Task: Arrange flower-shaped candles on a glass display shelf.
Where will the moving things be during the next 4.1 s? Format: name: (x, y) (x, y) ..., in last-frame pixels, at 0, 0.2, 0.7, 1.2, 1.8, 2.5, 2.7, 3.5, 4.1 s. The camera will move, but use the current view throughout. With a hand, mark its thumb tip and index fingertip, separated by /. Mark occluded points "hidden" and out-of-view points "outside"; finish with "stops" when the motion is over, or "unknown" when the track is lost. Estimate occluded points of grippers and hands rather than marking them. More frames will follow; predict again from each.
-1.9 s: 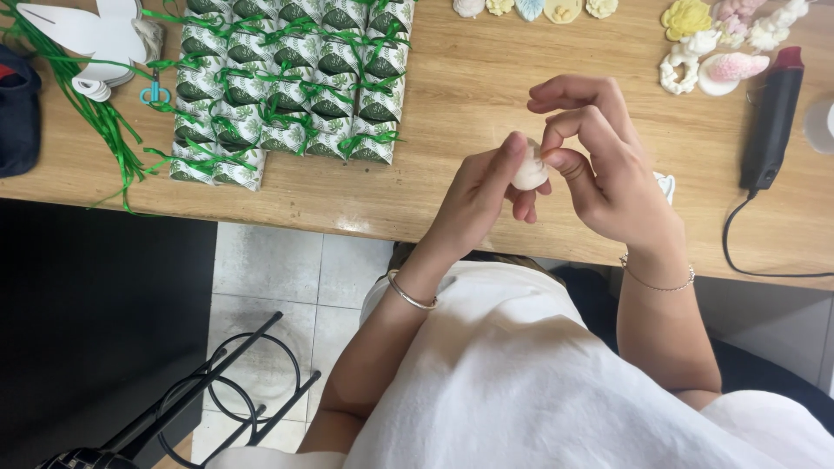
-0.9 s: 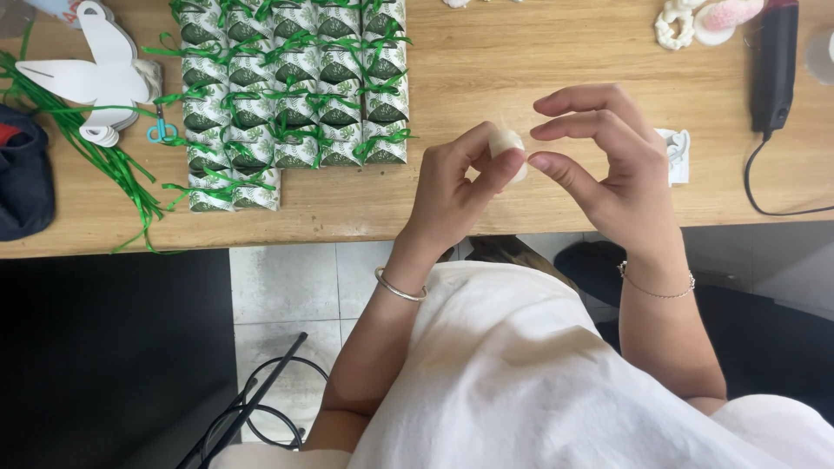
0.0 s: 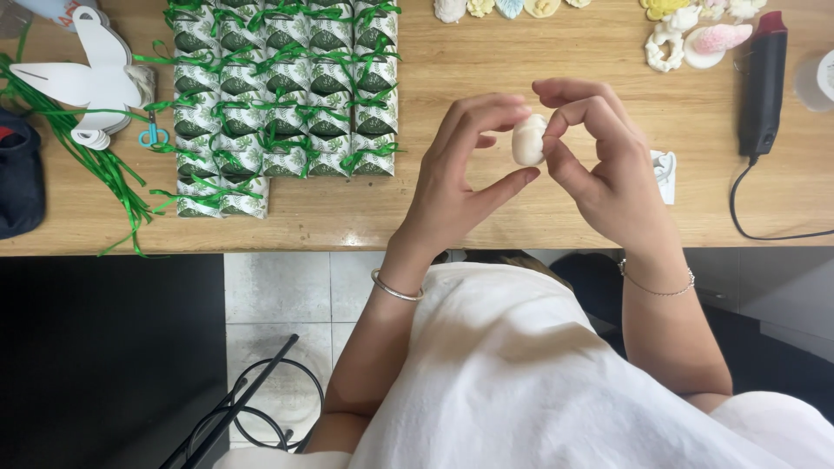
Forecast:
round white flower-shaped candle: (529, 139) (530, 142) (524, 152) (513, 170) (476, 181) (453, 166) (427, 179) outside outside
left hand: (538, 178)/(521, 114) (541, 169)/(530, 118) (531, 175)/(527, 137) (507, 150)/(523, 177) (475, 144)/(484, 190) (451, 189)/(445, 145) (444, 201)/(408, 158) outside outside
right hand: (541, 148)/(550, 137) (546, 148)/(552, 137) (545, 166)/(547, 149) (534, 185)/(543, 170) (494, 192)/(505, 178) (487, 184)/(481, 144) (466, 177)/(440, 140) (339, 429)/(321, 446) outside

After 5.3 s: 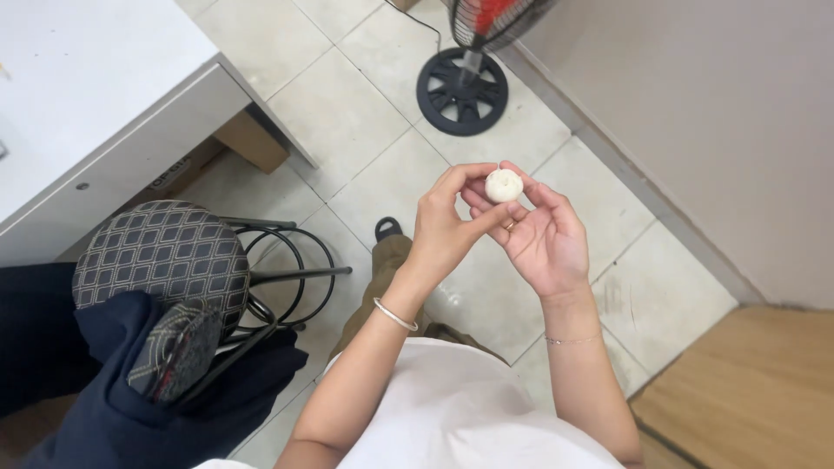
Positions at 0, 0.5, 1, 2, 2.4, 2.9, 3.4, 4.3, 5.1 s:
round white flower-shaped candle: (503, 186) outside outside outside outside outside outside outside outside
left hand: (509, 207)/(493, 168) outside outside outside outside outside outside outside outside
right hand: (544, 185)/(503, 164) outside outside outside outside outside outside outside outside

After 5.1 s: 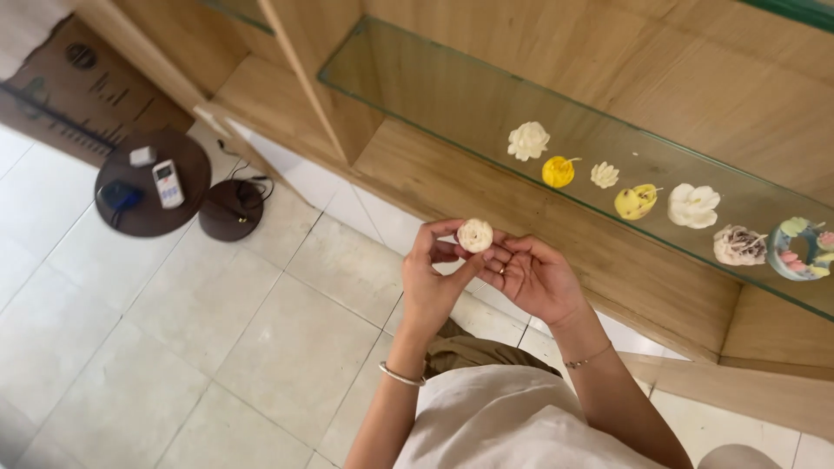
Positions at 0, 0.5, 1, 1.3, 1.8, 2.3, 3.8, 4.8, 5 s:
round white flower-shaped candle: (476, 236) (474, 137) (481, 132) (484, 126) (484, 126) (484, 126) hidden hidden hidden
left hand: (481, 255)/(459, 224) (479, 151)/(465, 116) (480, 147)/(474, 114) (481, 140)/(477, 102) (482, 139)/(473, 83) (579, 296)/(581, 233) outside unknown
right hand: (514, 244)/(485, 235) (507, 208)/(482, 195) (489, 207)/(480, 203) (493, 225)/(486, 217) (488, 259)/(485, 248) (592, 400)/(594, 385) outside unknown

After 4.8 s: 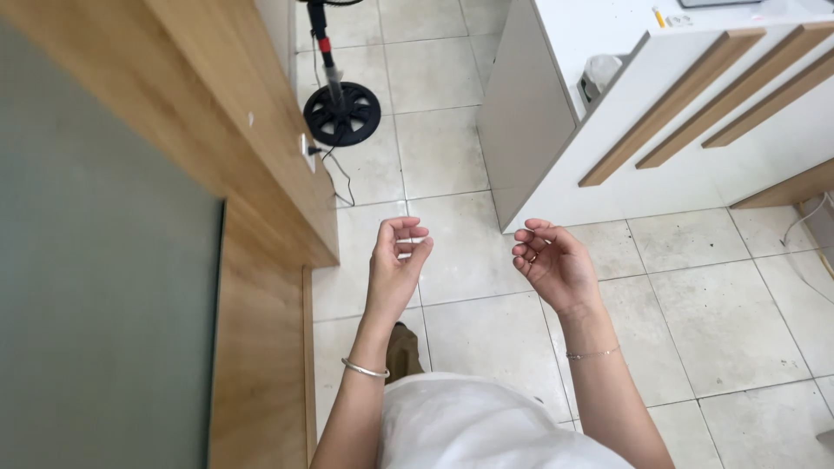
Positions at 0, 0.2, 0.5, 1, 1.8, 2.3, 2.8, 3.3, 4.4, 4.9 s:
left hand: (430, 238)/(418, 221) (420, 151)/(410, 136) (439, 46)/(433, 36) outside outside outside outside outside outside outside
right hand: (543, 225)/(531, 223) (523, 150)/(513, 147) (518, 51)/(511, 47) outside outside outside outside outside outside outside

